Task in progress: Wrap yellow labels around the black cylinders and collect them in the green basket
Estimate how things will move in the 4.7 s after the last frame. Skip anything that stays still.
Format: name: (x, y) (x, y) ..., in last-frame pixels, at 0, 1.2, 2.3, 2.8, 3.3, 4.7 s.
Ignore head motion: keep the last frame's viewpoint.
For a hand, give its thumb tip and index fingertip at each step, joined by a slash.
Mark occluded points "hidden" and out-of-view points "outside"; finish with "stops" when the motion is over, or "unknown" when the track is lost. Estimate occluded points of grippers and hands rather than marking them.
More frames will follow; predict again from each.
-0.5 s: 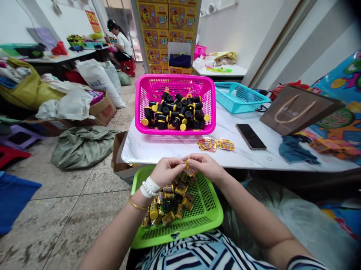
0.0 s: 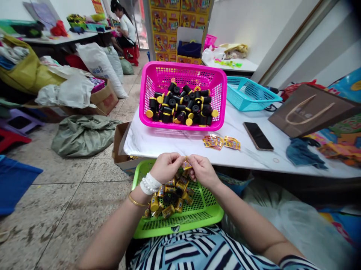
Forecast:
yellow printed label sleeve: (187, 166) (181, 164) (175, 165) (178, 166) (172, 170) (176, 154)
left hand: (185, 157)/(180, 168) (175, 169)/(174, 169) (171, 167)/(169, 170) (170, 169)/(173, 168) (169, 171)/(168, 172) (174, 154)/(175, 153)
right hand: (187, 157)/(189, 167) (185, 163)/(186, 168) (179, 165)/(179, 168) (185, 160)/(184, 168) (177, 169)/(176, 170) (188, 154)/(190, 146)

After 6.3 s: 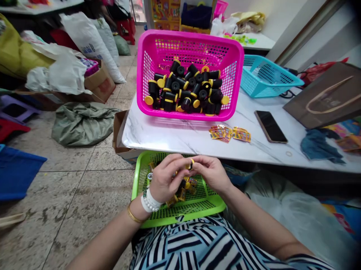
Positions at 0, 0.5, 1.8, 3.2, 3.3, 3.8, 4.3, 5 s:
yellow printed label sleeve: (186, 165) (177, 166) (183, 176) (192, 186) (192, 186) hidden hidden hidden
black cylinder with yellow cap: (188, 164) (180, 166) (184, 176) (192, 186) (192, 186) hidden hidden hidden
yellow printed label sleeve: hidden hidden hidden hidden hidden (197, 147) (190, 162) (184, 162)
left hand: (188, 173)/(192, 163) (181, 171)/(180, 163) (187, 176)/(186, 175) (187, 182)/(180, 177) (186, 182)/(179, 171) (198, 156)/(193, 152) (184, 156)/(182, 155) (182, 166)/(181, 164)
right hand: (190, 166)/(187, 162) (188, 172)/(185, 160) (189, 181)/(187, 171) (209, 157)/(207, 153) (217, 139)/(217, 133) (207, 149)/(204, 146) (192, 156)/(197, 166) (188, 163)/(186, 168)

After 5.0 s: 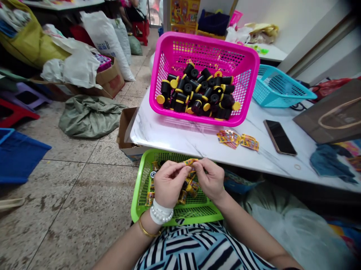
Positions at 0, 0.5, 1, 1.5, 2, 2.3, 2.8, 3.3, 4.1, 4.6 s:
yellow printed label sleeve: (191, 164) (179, 157) (178, 165) (186, 156) (189, 153) (188, 154) (185, 155) (185, 156) (190, 161) (187, 163)
black cylinder with yellow cap: hidden hidden (194, 105) (201, 153) (202, 150) (199, 154) (197, 155) (196, 157) (202, 161) (191, 163)
left hand: (189, 168)/(189, 165) (173, 159)/(171, 160) (178, 163)/(176, 164) (183, 154)/(181, 157) (188, 151)/(187, 153) (185, 151)/(185, 154) (183, 152)/(181, 157) (183, 154)/(181, 159) (182, 156)/(181, 154) (199, 167)/(197, 161)
right hand: (195, 165)/(193, 170) (183, 156)/(182, 159) (192, 109)/(197, 96) (204, 157)/(205, 143) (203, 155)/(202, 145) (198, 158)/(201, 148) (196, 159)/(201, 151) (194, 163)/(198, 153) (199, 169)/(204, 158) (195, 172)/(196, 162)

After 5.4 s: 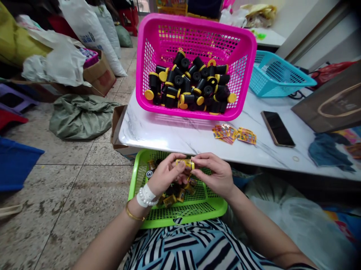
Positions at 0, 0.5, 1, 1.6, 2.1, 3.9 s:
yellow printed label sleeve: (183, 164) (185, 167) (189, 168) (185, 164) (190, 173) (185, 196)
black cylinder with yellow cap: (186, 165) (187, 167) (191, 168) (186, 164) (191, 175) (185, 196)
left hand: (188, 165)/(189, 160) (188, 174)/(188, 163) (190, 176)/(192, 165) (186, 169)/(186, 159) (188, 169)/(189, 171) (185, 188)/(183, 204)
right hand: (194, 170)/(191, 161) (193, 174)/(193, 162) (195, 173)/(193, 164) (191, 165)/(188, 166) (197, 179)/(196, 171) (185, 208)/(184, 204)

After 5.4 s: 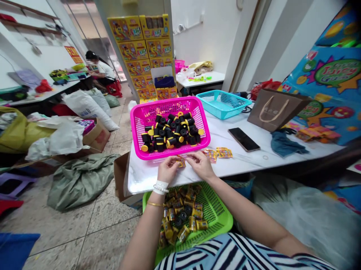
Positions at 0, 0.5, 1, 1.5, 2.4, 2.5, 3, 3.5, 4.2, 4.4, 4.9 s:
yellow printed label sleeve: (181, 162) (180, 162) (180, 165) (186, 176) (164, 187) (161, 189) (151, 187) (164, 178) (165, 185) (167, 189) (180, 186)
black cylinder with yellow cap: hidden hidden hidden hidden hidden hidden (157, 149) (170, 173) (173, 182) (174, 186) (184, 185)
left hand: (180, 162)/(180, 160) (178, 165)/(178, 159) (180, 166)/(180, 164) (183, 184)/(185, 183) (162, 190)/(164, 192) (157, 189)/(158, 189) (151, 187)/(151, 188) (162, 178)/(161, 177) (161, 185)/(161, 185) (164, 189)/(163, 181) (188, 185)/(186, 180)
right hand: (186, 159)/(185, 157) (187, 167)/(184, 164) (183, 166)/(186, 169) (190, 175)/(188, 184) (168, 177)/(174, 187) (159, 161)/(161, 165) (154, 154)/(156, 145) (174, 173)/(171, 169) (173, 189)/(174, 178) (177, 196)/(175, 183) (188, 194)/(183, 180)

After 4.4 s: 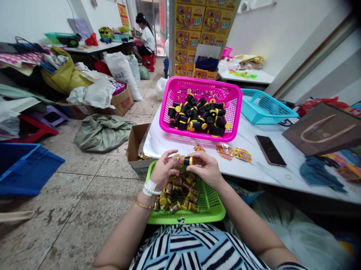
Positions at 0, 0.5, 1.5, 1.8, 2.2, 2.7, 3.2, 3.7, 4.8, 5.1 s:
yellow printed label sleeve: (179, 160) (192, 163) (196, 168) (196, 165) (193, 171) (192, 186) (189, 185) (188, 187) (182, 182) (186, 183)
black cylinder with yellow cap: (187, 160) (196, 163) (199, 168) (198, 166) (195, 171) (194, 186) (190, 186) (189, 189) (184, 183) (188, 184)
left hand: (178, 158)/(178, 153) (201, 164)/(199, 161) (200, 176)/(201, 166) (194, 171)/(193, 161) (193, 165)/(190, 173) (192, 175)/(189, 186) (189, 176)/(188, 185) (188, 181)/(191, 185) (185, 183)/(184, 181) (190, 186)/(190, 183)
right hand: (188, 169)/(189, 158) (198, 172)/(198, 158) (200, 172)/(200, 170) (201, 174)/(202, 166) (198, 171)/(197, 171) (198, 186)/(199, 184) (194, 188)/(193, 183) (193, 188)/(192, 188) (190, 190)/(189, 181) (192, 188)/(193, 187)

